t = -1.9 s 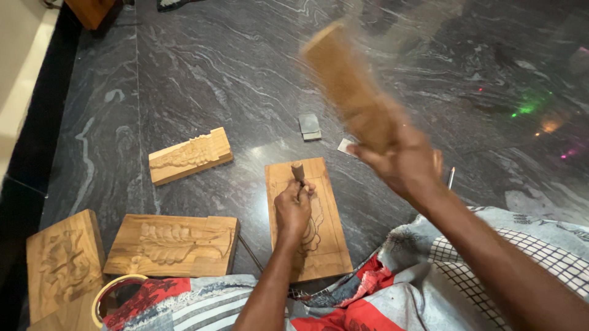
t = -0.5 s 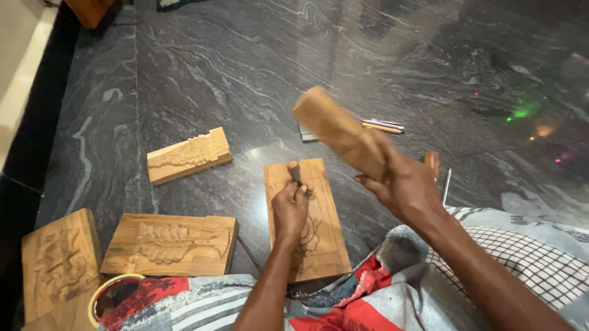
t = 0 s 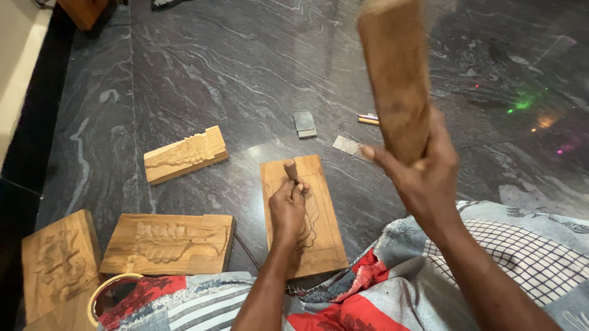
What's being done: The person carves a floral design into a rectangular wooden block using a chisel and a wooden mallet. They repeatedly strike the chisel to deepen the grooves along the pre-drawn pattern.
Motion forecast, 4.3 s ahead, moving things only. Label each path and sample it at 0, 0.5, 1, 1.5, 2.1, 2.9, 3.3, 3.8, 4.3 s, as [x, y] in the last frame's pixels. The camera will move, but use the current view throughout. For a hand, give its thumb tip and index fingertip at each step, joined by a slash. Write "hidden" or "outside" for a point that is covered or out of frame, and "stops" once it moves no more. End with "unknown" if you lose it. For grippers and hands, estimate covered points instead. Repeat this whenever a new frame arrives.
wooden mallet: [398, 78] [348, 136] [409, 75] [368, 138] [379, 125] [371, 143] [373, 138] [332, 123] [378, 143]
small carving chisel with dark worn handle: [293, 174] [289, 176] [294, 178] [290, 177] [290, 178] [296, 178] [298, 178] [302, 182] [292, 181]
right hand: [365, 152]/[405, 105] [363, 190]/[378, 140] [369, 143]/[407, 109] [366, 190]/[390, 145] [367, 186]/[394, 140] [375, 195]/[395, 153] [373, 192]/[397, 149] [357, 165]/[350, 125] [379, 196]/[404, 151]

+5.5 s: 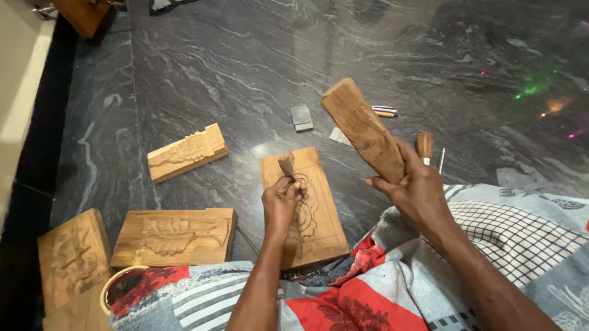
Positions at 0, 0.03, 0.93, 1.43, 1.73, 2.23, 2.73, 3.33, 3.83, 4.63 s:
wooden mallet: [365, 130] [365, 129] [364, 127] [354, 76] [336, 141] [358, 130] [358, 72] [366, 135] [370, 129] [366, 137]
right hand: [368, 183]/[389, 139] [367, 183]/[388, 139] [367, 178]/[390, 131] [341, 140]/[372, 93] [353, 190]/[366, 141] [362, 186]/[384, 138] [346, 140]/[387, 77] [371, 189]/[390, 142] [370, 187]/[394, 136] [373, 188]/[392, 142]

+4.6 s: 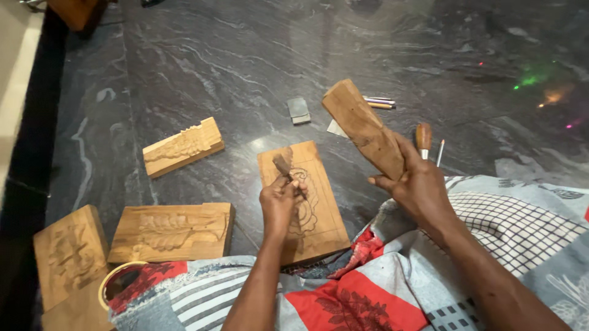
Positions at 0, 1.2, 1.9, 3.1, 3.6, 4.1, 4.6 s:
wooden mallet: [364, 129] [361, 133] [328, 140] [352, 135] [367, 91] [347, 140] [372, 102]
small carving chisel with dark worn handle: [284, 170] [285, 173] [301, 177] [285, 174] [304, 183] [288, 177] [307, 184]
left hand: [294, 181]/[299, 180] [294, 185]/[299, 186] [301, 188]/[305, 185] [298, 186]/[302, 186] [306, 191]/[310, 189] [299, 191]/[304, 191] [309, 196]/[312, 195]
right hand: [371, 180]/[391, 133] [367, 186]/[389, 138] [359, 179]/[358, 132] [369, 187]/[381, 139] [363, 160]/[396, 102] [367, 187]/[377, 139] [373, 166]/[399, 115]

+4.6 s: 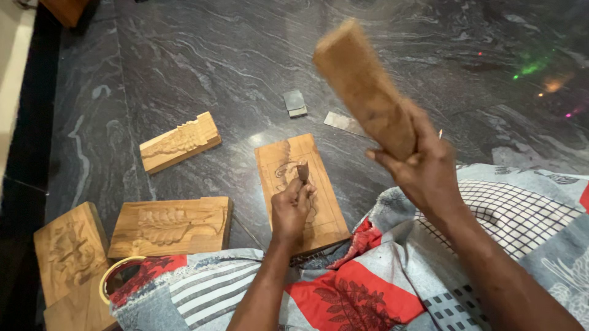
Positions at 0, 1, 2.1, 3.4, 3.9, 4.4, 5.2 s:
wooden mallet: [366, 90] [357, 126] [360, 126] [350, 123] [366, 83] [359, 124] [328, 159]
small carving chisel with dark worn handle: [304, 176] [288, 175] [292, 178] [296, 178] [301, 182] [289, 179] [306, 186]
right hand: [368, 155]/[393, 103] [370, 179]/[388, 131] [373, 176]/[391, 129] [370, 172]/[385, 123] [366, 153]/[403, 98] [372, 177]/[391, 128] [364, 185]/[362, 146]

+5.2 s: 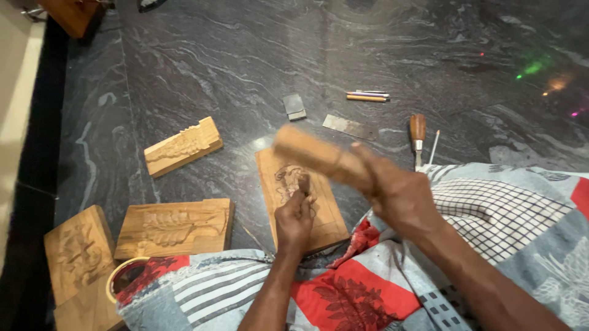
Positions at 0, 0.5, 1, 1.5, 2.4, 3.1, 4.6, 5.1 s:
wooden mallet: [325, 160] [370, 127] [363, 131] [361, 132] [367, 88] [396, 119] [351, 165] [369, 152]
small carving chisel with dark worn handle: [305, 187] [274, 185] [286, 185] [288, 186] [302, 191] [290, 193] stops
left hand: [306, 197]/[310, 197] [293, 195]/[292, 189] [302, 198]/[303, 195] [304, 199]/[305, 195] [311, 202]/[311, 199] [304, 201]/[306, 200] stops
right hand: [360, 185]/[357, 147] [375, 183]/[393, 136] [369, 186]/[387, 139] [369, 188]/[385, 142] [356, 156]/[391, 117] [381, 181]/[401, 157] [373, 206]/[389, 187] [375, 204]/[398, 180]

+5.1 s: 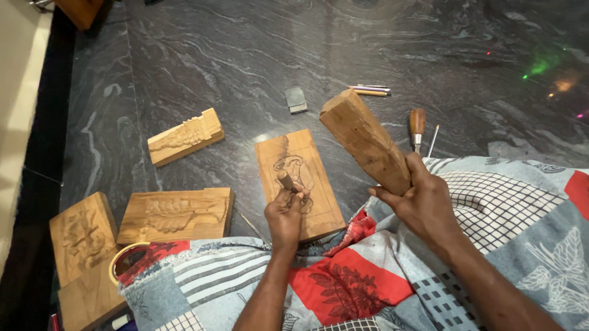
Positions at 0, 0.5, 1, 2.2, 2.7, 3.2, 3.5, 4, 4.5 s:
wooden mallet: [366, 142] [346, 166] [366, 147] [346, 168] [341, 162] [346, 206] [364, 179] [369, 117] [322, 103]
small carving chisel with dark worn handle: [289, 185] [301, 189] [288, 186] [248, 182] [237, 162] [249, 123] [246, 125] [269, 190] [254, 201]
wooden block with drawn floral pattern: [300, 188] [300, 188] [300, 188] [300, 188] [297, 188] [292, 189] [295, 183] [320, 179] [291, 183]
left hand: [300, 195]/[303, 191] [304, 198]/[305, 187] [298, 196]/[303, 191] [265, 187]/[263, 181] [252, 165]/[254, 164] [250, 135]/[252, 136] [248, 140]/[250, 141] [267, 206]/[268, 208] [250, 221]/[258, 219]
right hand: [371, 192]/[394, 170] [368, 198]/[384, 177] [372, 196]/[395, 174] [333, 204]/[341, 190] [327, 201]/[337, 186] [327, 239]/[334, 232] [338, 213]/[348, 210] [359, 149]/[366, 143] [319, 135]/[322, 124]

